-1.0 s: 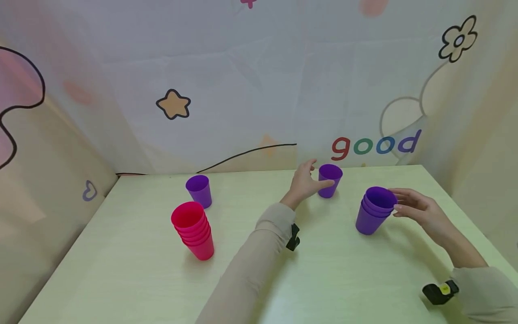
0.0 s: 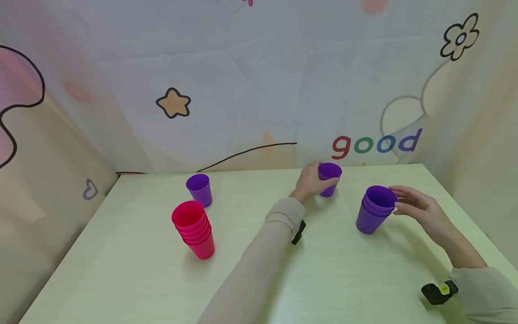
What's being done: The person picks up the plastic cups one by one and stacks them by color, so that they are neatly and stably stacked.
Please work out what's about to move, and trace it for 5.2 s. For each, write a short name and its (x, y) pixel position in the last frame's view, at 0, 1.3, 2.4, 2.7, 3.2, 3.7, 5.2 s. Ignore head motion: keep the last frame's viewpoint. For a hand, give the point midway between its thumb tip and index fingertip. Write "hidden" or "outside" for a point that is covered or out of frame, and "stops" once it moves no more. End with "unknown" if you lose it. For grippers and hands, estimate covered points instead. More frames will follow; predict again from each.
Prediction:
purple plastic cup: (329, 179) (329, 182) (310, 214) (287, 207) (273, 205) (332, 237) (337, 197)
left hand: (328, 170) (330, 172) (346, 184) (325, 193) (277, 194) (322, 208) (337, 183)

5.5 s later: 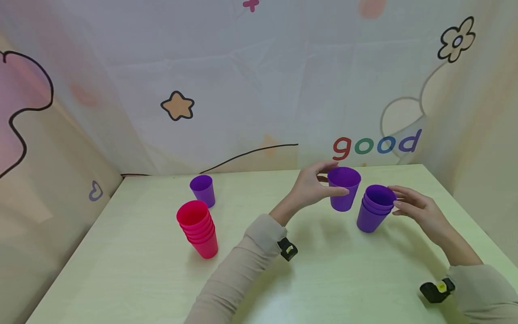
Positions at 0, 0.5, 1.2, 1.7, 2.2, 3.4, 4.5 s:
purple plastic cup: (343, 188) (351, 179) (371, 171) (379, 177) (381, 186) (380, 192) (380, 192)
left hand: (340, 176) (347, 169) (367, 161) (374, 167) (375, 180) (358, 185) (301, 184)

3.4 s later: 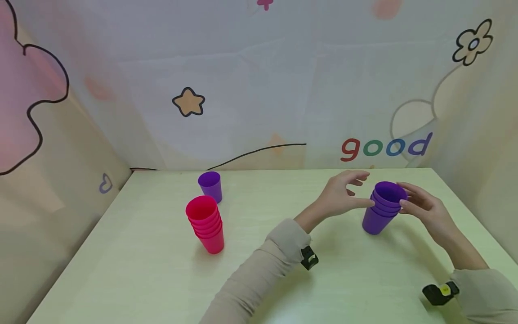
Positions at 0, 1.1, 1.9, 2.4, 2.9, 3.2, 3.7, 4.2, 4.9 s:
purple plastic cup: (210, 187) (210, 187) (210, 187) (210, 187) (210, 187) (210, 187) (212, 186) (213, 179) (211, 160)
left hand: (367, 186) (311, 184) (243, 176) (202, 166) (204, 167) (210, 171) (218, 179) (218, 172) (217, 155)

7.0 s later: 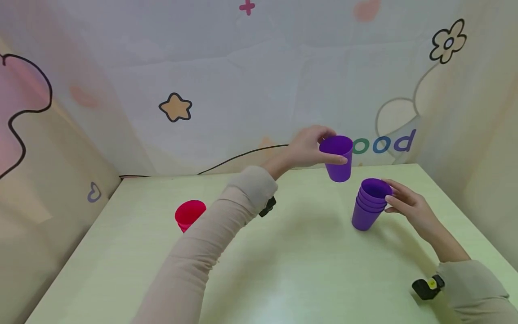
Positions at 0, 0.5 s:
purple plastic cup: (338, 157) (377, 166)
left hand: (338, 152) (374, 160)

